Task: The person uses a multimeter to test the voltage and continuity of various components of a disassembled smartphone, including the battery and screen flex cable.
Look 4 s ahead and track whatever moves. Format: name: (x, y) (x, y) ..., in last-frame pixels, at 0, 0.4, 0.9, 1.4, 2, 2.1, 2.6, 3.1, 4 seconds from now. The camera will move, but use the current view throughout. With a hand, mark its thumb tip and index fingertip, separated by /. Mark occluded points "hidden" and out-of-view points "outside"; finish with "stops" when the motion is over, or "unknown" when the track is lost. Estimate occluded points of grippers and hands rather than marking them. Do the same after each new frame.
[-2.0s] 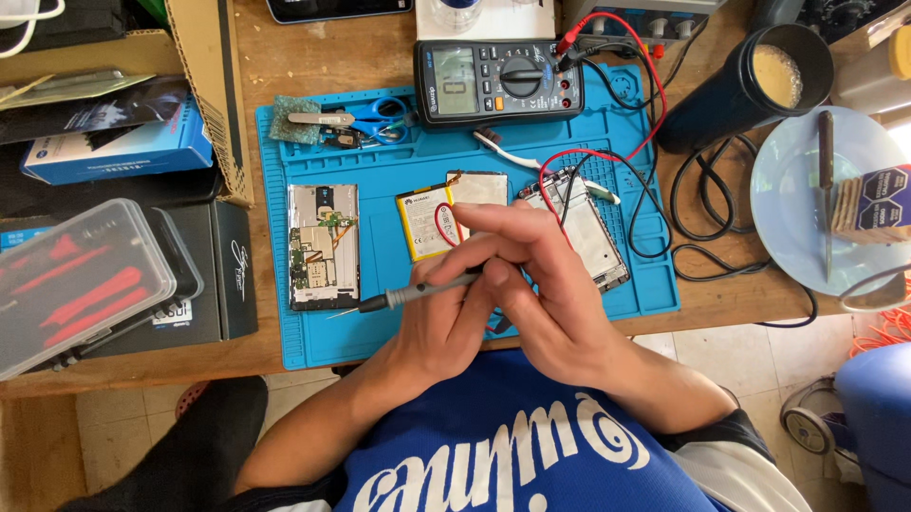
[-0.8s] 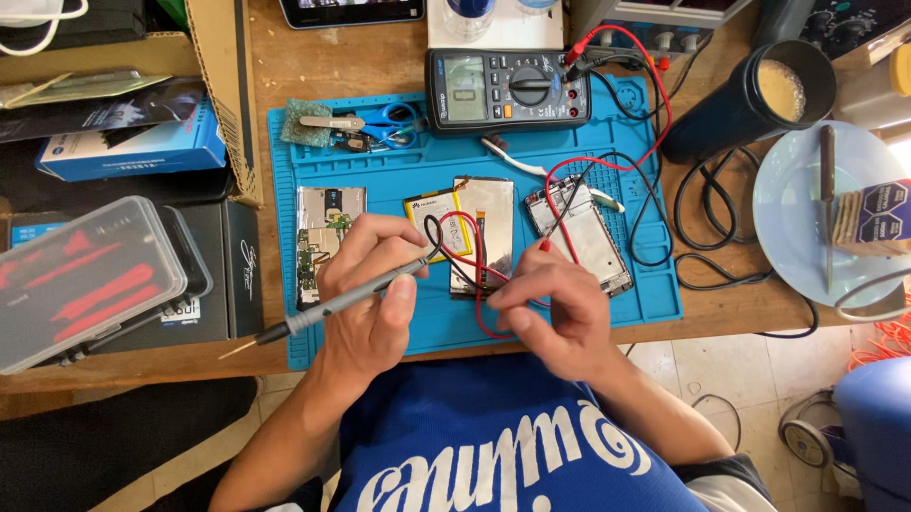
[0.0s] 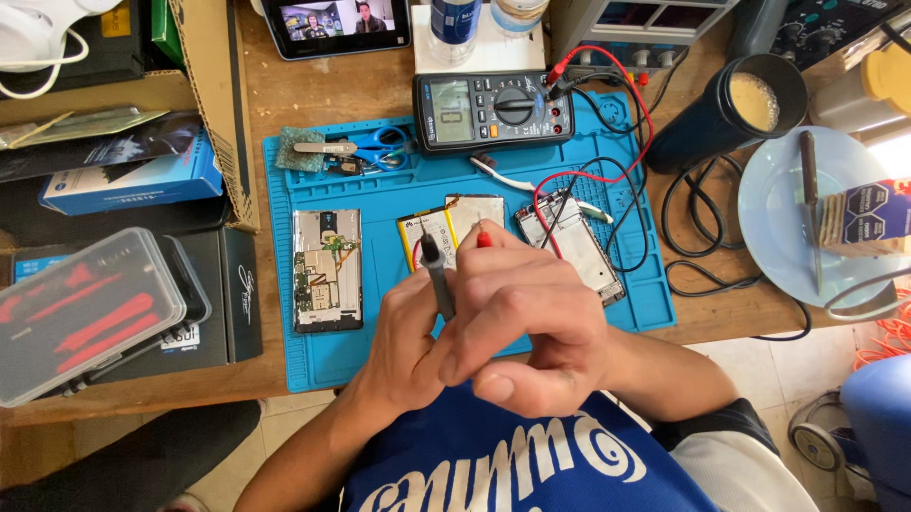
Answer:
gray multimeter probe with black lead: (441, 289) (396, 327) (431, 309) (431, 290) (445, 292) stops
gray multimeter probe with red lead: (484, 242) (503, 218) (473, 247) (445, 228) (447, 244) (446, 242) (441, 234) (437, 243) (441, 242)
dark travel tumbler: (723, 114) (723, 114) (723, 114) (732, 118) (762, 133) (763, 158) (794, 284) (713, 281) (718, 274)
left hand: (469, 320)/(463, 328) (494, 292)/(496, 278) (462, 271)/(458, 259) (421, 248)/(445, 221) (454, 251)/(471, 246) (454, 252)/(469, 250) (450, 254)/(460, 257) (453, 257)/(462, 261) (457, 264)/(467, 261)
right hand: (486, 386)/(451, 374) (517, 383)/(472, 369) (756, 174)/(879, 122) (698, 144)/(775, 96) (718, 164)/(805, 101) (717, 197)/(810, 117) (853, 268)/(783, 233) (774, 319)/(753, 303) (772, 364)/(778, 373)

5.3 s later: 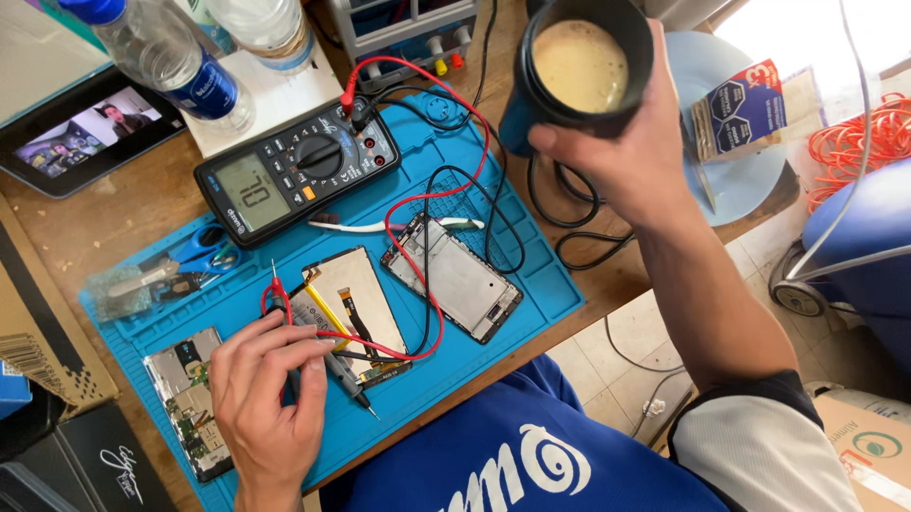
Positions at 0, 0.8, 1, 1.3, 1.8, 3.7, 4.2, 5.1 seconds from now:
gray multimeter probe with red lead: (292, 344) (279, 322) (279, 319) (277, 317) (278, 320) (268, 319) (284, 332) (284, 332)
dark travel tumbler: (574, 78) (533, 45) (534, 43) (537, 50) stops
cracker packet: (743, 111) (743, 111) (743, 111) (743, 111) (786, 100) (654, 250) (467, 394) (365, 393)
left hand: (316, 356)/(328, 349) (321, 359)/(325, 347) (323, 361)/(328, 347) (321, 362)/(325, 348) (320, 360)/(327, 346) (303, 397)/(323, 399) (381, 497)/(371, 414) (279, 493)/(287, 468)
right hand: (537, 136)/(593, 25) (518, 93)/(582, 5) (528, 99)/outside (587, 109)/(662, 11) (754, 144)/(890, 120) (681, 303)/(672, 213) (503, 409)/(463, 362) (397, 409)/(379, 335)

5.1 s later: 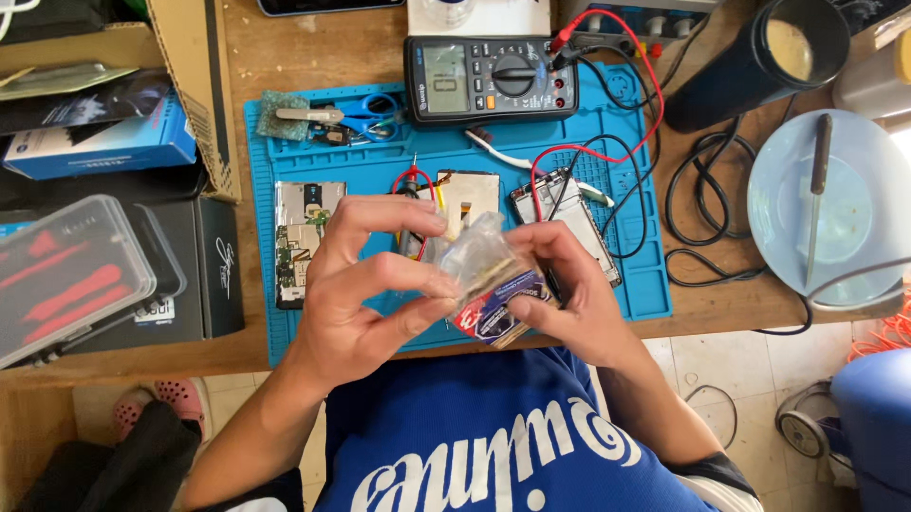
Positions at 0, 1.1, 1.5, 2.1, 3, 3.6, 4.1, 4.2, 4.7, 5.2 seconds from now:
cracker packet: (491, 284) (460, 319) (471, 302) (499, 300) outside (905, 194) stops
small stack of crackers: hidden hidden (384, 307) (391, 313) (527, 323) (522, 326) (549, 332) (554, 340) (499, 321) (438, 331)
wooden-handled knife: (817, 198) (817, 198) (817, 198) (817, 198) (817, 198) (812, 190) (773, 245) (718, 272) (582, 299) (535, 282)
left hand: (447, 308)/(451, 295) (443, 320)/(433, 303) (419, 323)/(395, 304) (396, 330)/(380, 309) (524, 333)/(517, 310) (521, 337)/(514, 312) (538, 345)/(538, 321) (544, 349)/(541, 330) (490, 333)/(483, 321) (431, 350)/(431, 311)
right hand: (516, 309)/(514, 245) (476, 334)/(517, 286) (486, 318)/(518, 259) (513, 302)/(519, 277) outside (811, 256)/(820, 263) (876, 295)/(875, 313) (833, 307)/(835, 323) (621, 313)/(617, 306) (577, 290)/(573, 279)

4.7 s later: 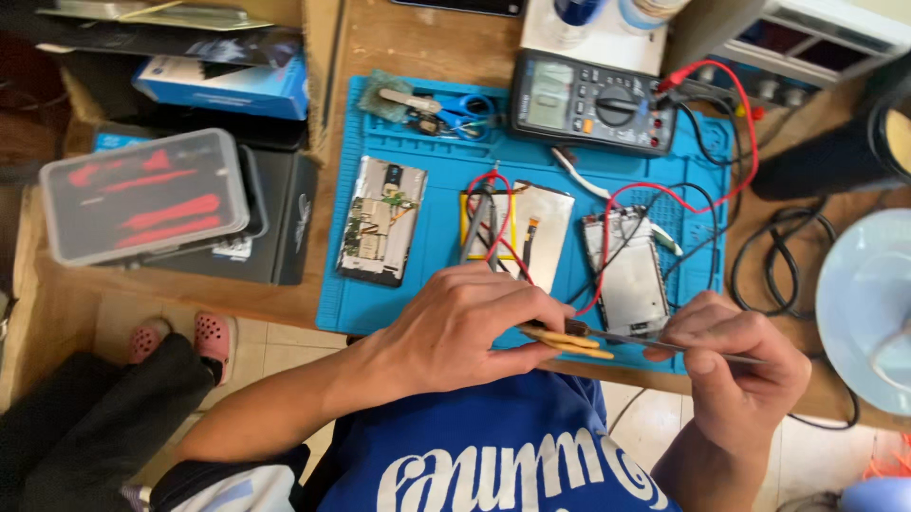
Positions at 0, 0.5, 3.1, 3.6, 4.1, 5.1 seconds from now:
small stack of crackers: (567, 341) (506, 336) hidden hidden (337, 326) (481, 342)
wooden-handled knife: (641, 341) (584, 322) hidden hidden (396, 281) (550, 328)
left hand: (553, 352)/(551, 338) (497, 353)/(501, 315) outside unknown
right hand: (694, 364)/(686, 357) (659, 330)/(650, 319) (602, 307)/(597, 289) (595, 308)/(588, 293) (590, 346)/(574, 323) (658, 330)/(639, 350)

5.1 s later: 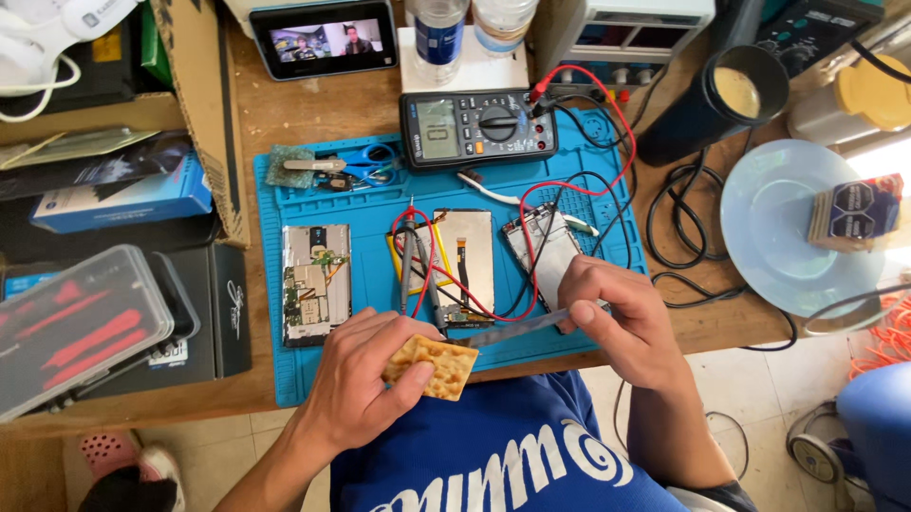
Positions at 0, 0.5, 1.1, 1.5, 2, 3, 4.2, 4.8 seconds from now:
small stack of crackers: (433, 367) (346, 316) (367, 313) (370, 308) (378, 314) (393, 329) (412, 336) (413, 336)
wooden-handled knife: (491, 336) (501, 304) (562, 265) (530, 277) (532, 273) (768, 228) (768, 246) (775, 220)
left hand: (428, 368)/(435, 350) (324, 320)/(351, 298) (343, 318)/(372, 300) (346, 310)/(375, 277) (355, 305)/(378, 278) (382, 317)/(408, 312) (400, 328)/(418, 311) (400, 329)/(422, 314)
right hand: (579, 311)/(575, 333) (617, 283)/(603, 315) (675, 272)/(660, 300) (640, 275)/(629, 305) (651, 273)/(637, 304) (852, 314)/(818, 319) (817, 304)/(804, 343) (793, 295)/(804, 293)

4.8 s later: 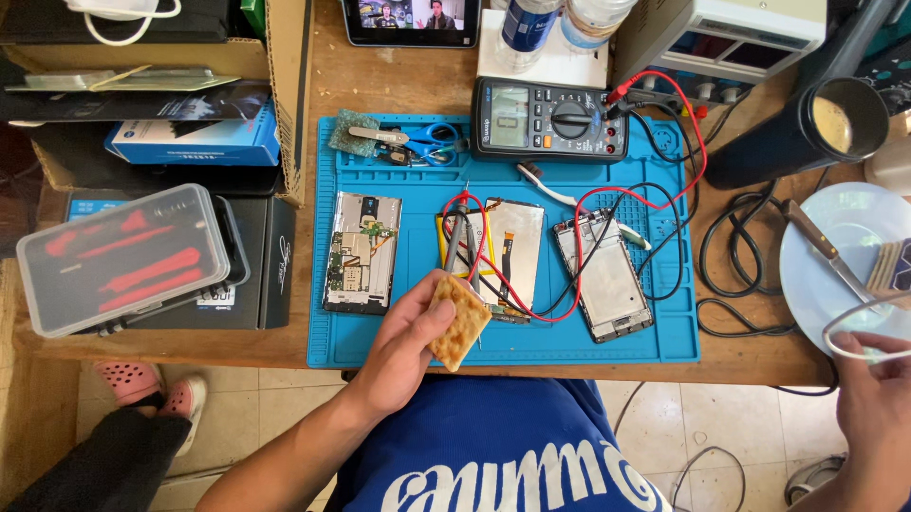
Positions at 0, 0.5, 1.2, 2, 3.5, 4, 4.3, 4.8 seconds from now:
small stack of crackers: (458, 321) (465, 332) (472, 332) (444, 336) hidden hidden hidden hidden
wooden-handled knife: (834, 257) (832, 254) (828, 295) (496, 345) hidden outside hidden hidden
left hand: (448, 313)/(468, 301) (454, 320)/(478, 316) (475, 347)/(472, 323) (447, 353)/(454, 326) unknown
right hand: (842, 338)/(854, 338) (846, 315)/(866, 307) (867, 334)/(865, 342) (548, 348)/(570, 326) (530, 295)/(527, 262) (524, 295)/(522, 265) (523, 294)/(521, 264) (542, 291)/(542, 272)

